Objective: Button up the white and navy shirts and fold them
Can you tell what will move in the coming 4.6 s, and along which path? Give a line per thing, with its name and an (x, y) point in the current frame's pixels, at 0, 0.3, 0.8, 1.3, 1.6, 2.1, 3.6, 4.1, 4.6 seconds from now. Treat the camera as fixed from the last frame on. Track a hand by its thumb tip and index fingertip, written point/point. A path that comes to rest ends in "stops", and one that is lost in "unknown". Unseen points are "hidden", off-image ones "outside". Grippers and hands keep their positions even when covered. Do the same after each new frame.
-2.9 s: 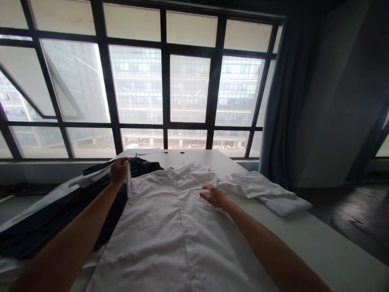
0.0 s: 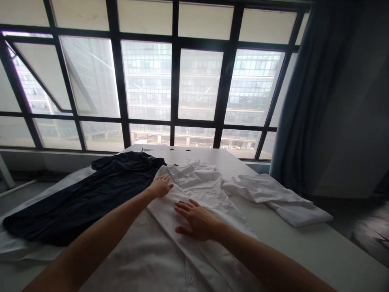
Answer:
white long-sleeved button-up shirt: (182, 225) (182, 214) (182, 217) (183, 204) (187, 206) (187, 208) (173, 234) (177, 227) (177, 231)
left hand: (170, 183)/(169, 177) (170, 177)/(167, 170) (164, 170)/(161, 169) (163, 158)/(161, 158) (171, 172)/(168, 166) (175, 187)/(173, 181) (142, 196)/(146, 202) (138, 209)/(151, 203) (120, 249)/(137, 238)
right hand: (175, 231)/(172, 209) (174, 229)/(171, 207) (200, 191)/(201, 184) (198, 183)/(200, 180) (226, 174)/(226, 173) (224, 172)/(222, 172) (184, 194)/(185, 193) (219, 194)/(213, 187) (219, 193)/(214, 186)

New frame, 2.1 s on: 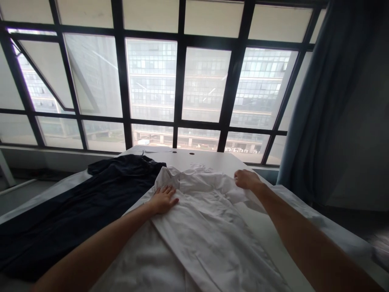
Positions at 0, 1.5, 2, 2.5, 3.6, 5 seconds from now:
white long-sleeved button-up shirt: (191, 227) (176, 277) (180, 260) (180, 268) (181, 264) (182, 260)
left hand: (177, 199)/(175, 191) (137, 219)/(143, 223) (128, 248)/(149, 230) outside/(127, 287) (124, 291)/(141, 242) (161, 235)/(159, 230)
right hand: (234, 184)/(232, 183) (190, 217)/(191, 214) (230, 211)/(222, 201) (230, 210)/(223, 201) (223, 214)/(219, 214) (182, 252)/(181, 252)

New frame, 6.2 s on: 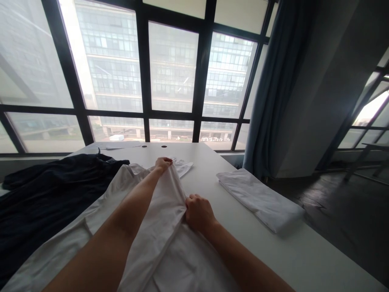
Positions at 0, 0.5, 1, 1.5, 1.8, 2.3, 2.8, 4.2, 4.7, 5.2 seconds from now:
white long-sleeved button-up shirt: (159, 227) (158, 229) (159, 225) (152, 238) (148, 231) (149, 220) (147, 224) (146, 222) (146, 217) (143, 220)
left hand: (172, 162)/(172, 161) (174, 171)/(176, 172) (178, 168)/(178, 168) (177, 182)/(178, 174) (133, 169)/(129, 163) (124, 170)/(125, 173) (118, 194)/(114, 188) (124, 176)/(116, 180) (122, 161)/(121, 161) (118, 163)/(115, 164)
right hand: (190, 209)/(187, 208) (193, 199)/(190, 201) (196, 196)/(193, 196) (179, 208)/(182, 196) (176, 190)/(181, 190) (174, 174)/(176, 175) (177, 172)/(178, 173) (174, 169)/(175, 169) (173, 168)/(174, 166) (171, 161)/(175, 161)

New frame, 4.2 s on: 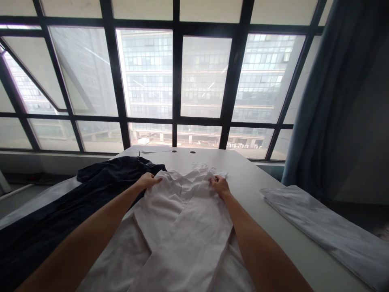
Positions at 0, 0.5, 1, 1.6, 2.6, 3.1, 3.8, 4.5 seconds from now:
white long-sleeved button-up shirt: (185, 232) (186, 226) (185, 230) (183, 225) (189, 270) (209, 263) (195, 277) (197, 277)
left hand: (164, 181)/(157, 184) (164, 166)/(161, 166) (160, 168)/(157, 168) (167, 171)/(163, 165) outside outside outside/(198, 280) outside
right hand: (210, 178)/(210, 178) (210, 177)/(211, 175) (210, 170)/(213, 170) (203, 171)/(208, 164) (259, 253)/(270, 255) (270, 255)/(264, 243) outside/(196, 276) outside/(202, 286)

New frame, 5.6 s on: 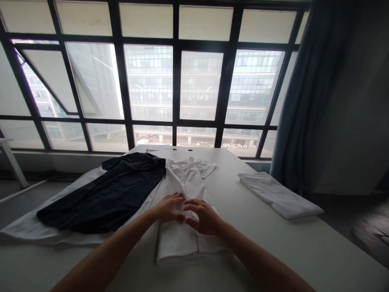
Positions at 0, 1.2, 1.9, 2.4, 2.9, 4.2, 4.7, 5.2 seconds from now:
white long-sleeved button-up shirt: (187, 204) (186, 199) (186, 199) (186, 198) (186, 193) (188, 198) (188, 198) (185, 201)
left hand: (183, 217)/(185, 199) (167, 164)/(170, 165) (175, 167)/(172, 166) (173, 162)/(172, 163) unknown
right hand: (186, 222)/(182, 212) (181, 228)/(177, 223) (182, 225)/(177, 219) (182, 225)/(177, 219) (185, 222)/(182, 207) (179, 221)/(182, 217) (179, 220)/(183, 217) (184, 217)/(183, 198)

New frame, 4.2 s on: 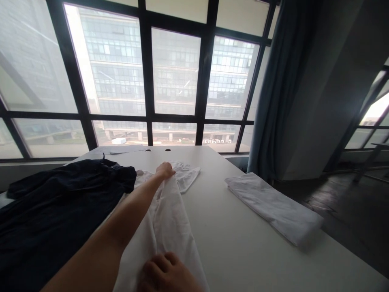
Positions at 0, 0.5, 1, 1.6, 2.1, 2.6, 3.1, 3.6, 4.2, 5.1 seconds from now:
white long-sleeved button-up shirt: (158, 231) (159, 231) (152, 243) (152, 244) (162, 233) (161, 229) (160, 236) (157, 254) (156, 253) outside
left hand: (175, 172)/(173, 171) (174, 165)/(172, 169) (144, 190)/(145, 180) (149, 183)/(146, 176) (142, 173)/(139, 175) (143, 163)/(140, 162) (151, 181)/(151, 173) outside/(153, 261) (96, 288)/(121, 266) outside
right hand: outside/(143, 284) outside/(143, 284) outside/(140, 254) outside/(140, 258) (171, 186)/(173, 184) (173, 170)/(175, 170) (162, 184)/(165, 175) (163, 269)/(166, 234) (199, 239)/(187, 225) outside

